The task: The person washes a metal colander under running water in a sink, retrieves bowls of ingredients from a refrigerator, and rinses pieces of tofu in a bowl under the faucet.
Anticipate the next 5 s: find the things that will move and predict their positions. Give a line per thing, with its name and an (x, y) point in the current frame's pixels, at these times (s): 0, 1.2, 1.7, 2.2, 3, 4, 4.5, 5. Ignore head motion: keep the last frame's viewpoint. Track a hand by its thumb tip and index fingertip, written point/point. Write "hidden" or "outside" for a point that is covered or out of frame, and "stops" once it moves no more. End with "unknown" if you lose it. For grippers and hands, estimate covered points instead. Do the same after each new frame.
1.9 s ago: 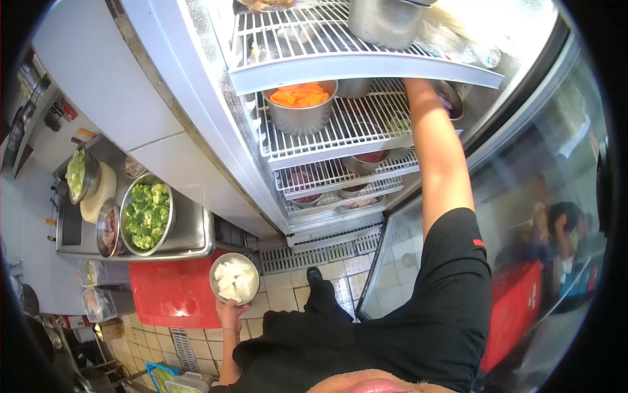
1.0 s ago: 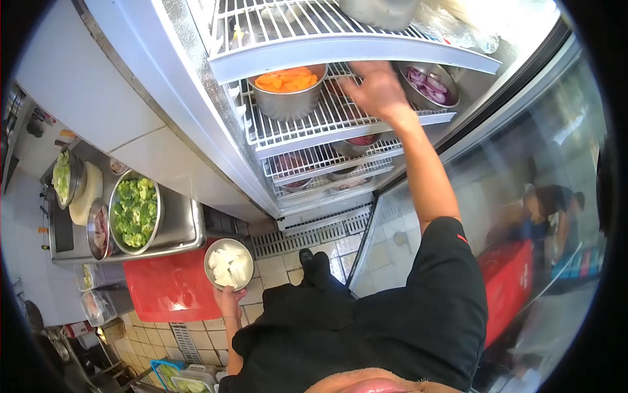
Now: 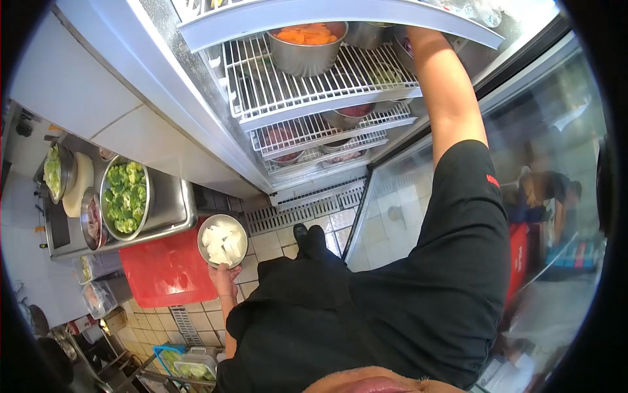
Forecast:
small deep metal bowl of tofu slices: (222, 242) (230, 237) (240, 237) (244, 235) (198, 248) (177, 201) stops
metal bowl of sliced red onion: (405, 47) (410, 53) (413, 57) (417, 56) (432, 45) (425, 57) stops
left hand: (226, 264)/(218, 253) (230, 260)/(223, 248) (238, 258)/(233, 247) (241, 256)/(236, 245) (204, 264)/(200, 254) (167, 226)/(164, 225) (402, 38)/(390, 27) (365, 8)/outside
right hand: outside (391, 2)/outside (404, 14)/(407, 10) (406, 10)/(405, 9) outside (413, 9)/(412, 2) (417, 13)/(418, 9) (421, 11)/(424, 11)

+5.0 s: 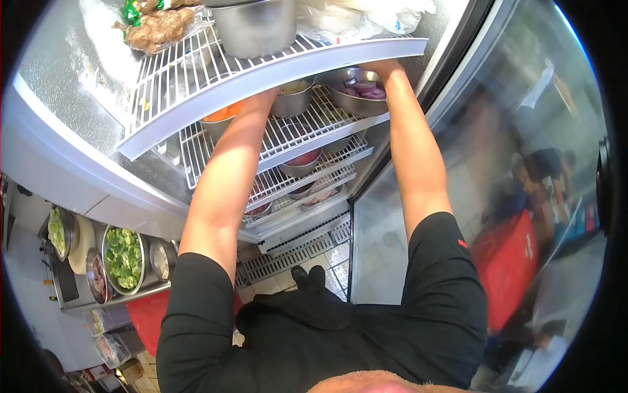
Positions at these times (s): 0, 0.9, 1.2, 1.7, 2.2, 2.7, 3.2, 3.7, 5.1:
metal bowl of sliced red onion: (359, 90) (370, 99) (362, 97) (363, 101) (377, 101) (401, 110) (403, 113) (399, 117) (391, 119)
metal pot of yellow chunks: (291, 97) (291, 97) (293, 107) (265, 116) (230, 144) stops
large steel pot: hidden (329, 87) (329, 87) (329, 87) (329, 87) (343, 83) (352, 89) (351, 95) (322, 113)
left hand: (286, 59)/(278, 53) (314, 55)/(307, 50) (319, 51)/(313, 43) (274, 131)/(271, 125) (328, 74)/(313, 53) (321, 48)/(322, 32) (333, 58)/(329, 47) (328, 78)/(297, 62) (296, 91)/(284, 76)
right hand: (339, 44)/(346, 41) (354, 74)/(374, 81) (361, 118)/(369, 109) (366, 120)/(370, 115) (379, 114)/(380, 105) (382, 118)/(382, 113) (383, 122)/(372, 109) (383, 122)/(373, 110) (369, 122)/(372, 114)

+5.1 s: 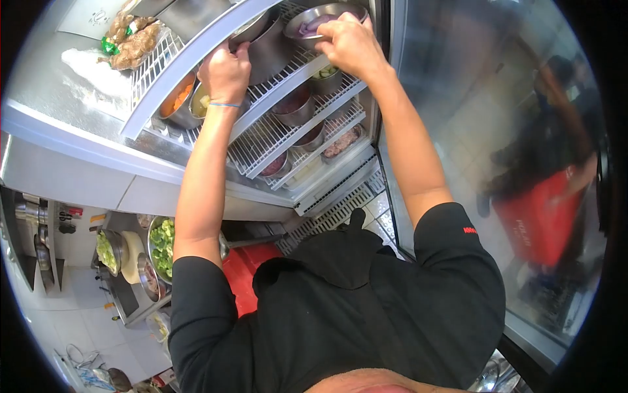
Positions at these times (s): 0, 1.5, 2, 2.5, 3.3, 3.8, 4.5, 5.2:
metal bowl of sliced red onion: (319, 26) (230, 142) stops
metal pot of yellow chunks: (206, 102) (206, 102) (206, 102) (206, 102) (206, 102) (243, 73) (300, 168) (254, 125)
large steel pot: (265, 49) (251, 57) (254, 54) (267, 42) (273, 29) stops
wide metal bowl of tofu cubes: (251, 27) (246, 30) (244, 36) (250, 31) (307, 62) (349, 61) (367, 80) (359, 87)
left hand: (245, 44)/(232, 37) (241, 46)/(230, 45) (286, 65)/(231, 55) (278, 34)/(245, 30) (285, 86)/(278, 72) (255, 86)/(244, 83) (306, 193)/(295, 188) (263, 138)/(256, 138)
right hand: (322, 44)/(324, 36) (255, 40)/(260, 22) (255, 26)/(257, 20) (255, 24)/(255, 15) (352, 87)/(357, 74) (380, 96)/(392, 86) (393, 116)/(403, 107) (385, 121)/(394, 111)

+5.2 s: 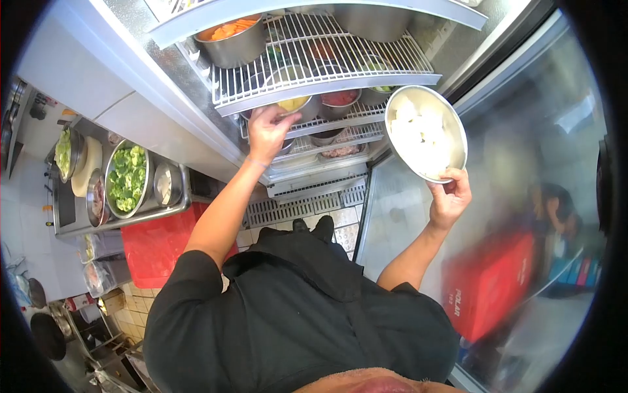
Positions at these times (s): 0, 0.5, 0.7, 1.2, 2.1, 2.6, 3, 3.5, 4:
metal bowl of sliced red onion: (253, 113) (253, 113) (253, 113) (253, 113) (253, 113) (253, 113) (253, 113) (251, 118) (286, 138)
metal pot of yellow chunks: (291, 99) (313, 74) (312, 68) (312, 55) stops
wide metal bowl of tofu cubes: (426, 134) (418, 132) (413, 131) (417, 129) (364, 122) (268, 182) (225, 221) (205, 250) (198, 251)
left hand: (295, 118)/(288, 115) (293, 67)/(284, 57) (296, 67)/(288, 57) (291, 110)/(289, 94) (307, 138)/(310, 120) (245, 202)/(244, 186) (212, 242)/(208, 233) (200, 271)/(193, 259) (197, 273)/(190, 263)
right hand: (430, 177)/(443, 174) (425, 178)/(437, 174) (417, 177)/(433, 170) (419, 174)/(435, 170) (376, 174)/(389, 164) (310, 224)/(302, 198) (301, 127)/(303, 117) (272, 126)/(270, 124) (309, 175)/(313, 167)

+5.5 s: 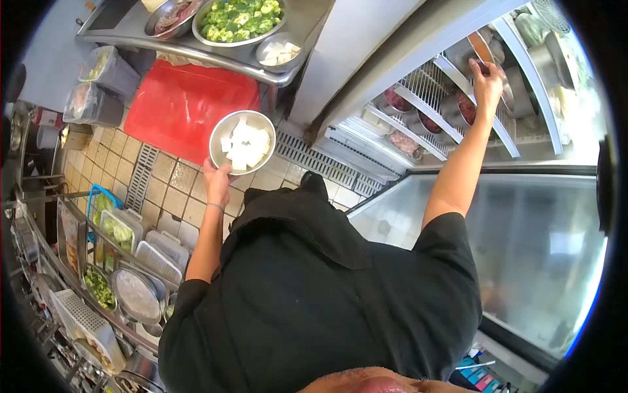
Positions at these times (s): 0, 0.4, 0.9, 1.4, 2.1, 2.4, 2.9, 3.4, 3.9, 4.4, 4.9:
small deep metal bowl of tofu slices: (280, 54) (280, 54) (280, 54) (280, 54) (280, 54) (280, 54) (280, 54) (280, 54) (293, 60) (208, 96) (117, 38)
metal pot of sliced carrots: (471, 54) (483, 65) (490, 73) (476, 70) (476, 70) (476, 70) (476, 70) hidden hidden hidden hidden
metal bowl of sliced red onion: (504, 90) (514, 114) (514, 111) (518, 107) (519, 124) (519, 124) (519, 124) (519, 124) hidden hidden hidden
wide metal bowl of tofu cubes: (242, 142) (226, 153) (233, 156) (252, 149) (229, 156) (203, 164) (160, 187) (115, 166) (83, 162) (66, 111) (80, 61)
glass refrigerator door: (510, 251) (510, 251) (510, 251) (510, 251) (510, 251) (510, 251) (475, 224) (444, 187) (437, 114) stops
left hand: (229, 166)/(220, 153) (216, 178)/(207, 161) (223, 179)/(214, 163) (240, 170)/(232, 156) (218, 176)/(208, 165) (195, 188)/(187, 177) (162, 206)/(159, 198) (114, 182)/(114, 176) (81, 177)/(82, 172) (61, 123)/(63, 118) (71, 73)/(74, 68)
right hand: (470, 61)/(480, 64) (480, 74)/(492, 75) (513, 106)/(527, 108) (505, 116)/(515, 119) (487, 76)/(496, 83) (480, 111)/(476, 116) (369, 219)/(366, 218) (304, 136)/(300, 145) (294, 66)/(300, 70) (207, 118)/(216, 117) (114, 46)/(121, 44)

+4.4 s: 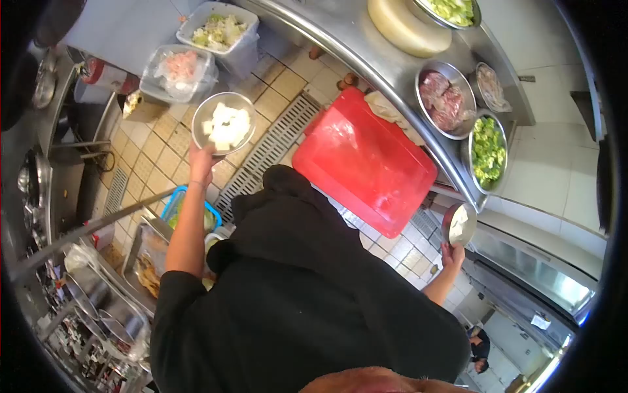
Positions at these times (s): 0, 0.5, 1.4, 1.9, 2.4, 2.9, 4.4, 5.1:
small deep metal bowl of tofu slices: (459, 224) (375, 66) (361, 26) stops
wide metal bowl of tofu cubes: (224, 124) (248, 32) outside outside outside outside outside outside
left hand: (214, 147)/(209, 131) (229, 46)/(228, 35) outside outside outside outside outside outside
right hand: (452, 240)/(452, 236) (383, 89)/(381, 84) outside outside outside outside outside outside

